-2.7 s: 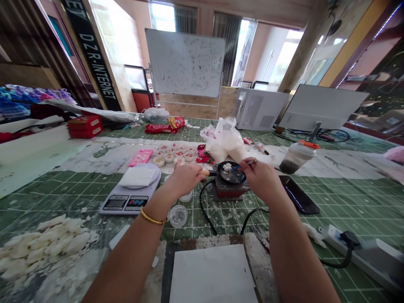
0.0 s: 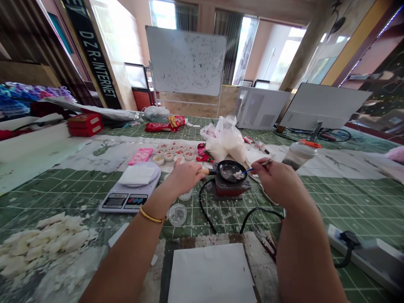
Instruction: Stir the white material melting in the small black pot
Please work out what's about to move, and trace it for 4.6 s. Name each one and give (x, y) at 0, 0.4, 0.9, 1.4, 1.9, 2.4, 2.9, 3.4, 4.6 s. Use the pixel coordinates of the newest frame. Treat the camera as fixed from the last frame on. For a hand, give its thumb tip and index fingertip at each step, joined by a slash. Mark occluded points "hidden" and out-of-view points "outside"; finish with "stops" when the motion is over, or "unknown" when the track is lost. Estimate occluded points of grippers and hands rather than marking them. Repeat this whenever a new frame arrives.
blue metal stirring spoon: (254, 168) (247, 170) (251, 170) (252, 168) (248, 172) (243, 173) (241, 169) (250, 169) (247, 171)
right hand: (254, 165)/(252, 171) (251, 166)/(249, 173) (251, 166)/(249, 173) (251, 166)/(249, 173) (248, 167)/(247, 176) (244, 168)/(242, 175) (247, 166)/(243, 171) (249, 165)/(247, 172) (249, 166)/(247, 175)

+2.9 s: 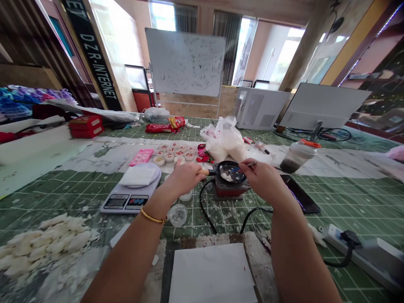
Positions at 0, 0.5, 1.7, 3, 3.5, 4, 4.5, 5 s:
blue metal stirring spoon: (241, 168) (250, 168) (247, 170) (241, 170) (251, 170) (249, 168) (250, 168) (254, 169)

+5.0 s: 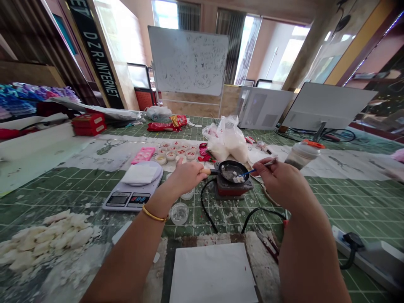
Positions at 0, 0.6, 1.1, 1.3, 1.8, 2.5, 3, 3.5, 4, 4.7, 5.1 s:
blue metal stirring spoon: (256, 169) (251, 165) (247, 168) (243, 169) (251, 168) (249, 169) (250, 169) (248, 170) (248, 171) (248, 169) (247, 167)
right hand: (254, 165)/(252, 174) (251, 163)/(248, 170) (248, 165)/(246, 172) (245, 166)/(243, 172) (248, 166)/(246, 173) (248, 165)/(245, 173) (248, 165)/(246, 172) (249, 166)/(248, 173) (248, 167)/(245, 175) (250, 166)/(248, 174) (249, 165)/(246, 170)

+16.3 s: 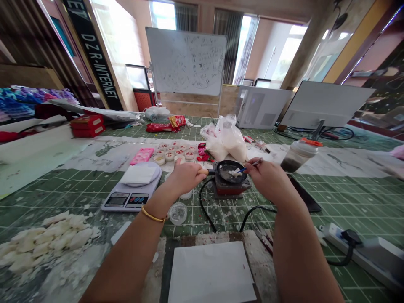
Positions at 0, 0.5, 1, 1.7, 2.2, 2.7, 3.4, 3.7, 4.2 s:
blue metal stirring spoon: (247, 167) (248, 172) (251, 164) (247, 169) (248, 171) (255, 166) (251, 169) (248, 170) (252, 164)

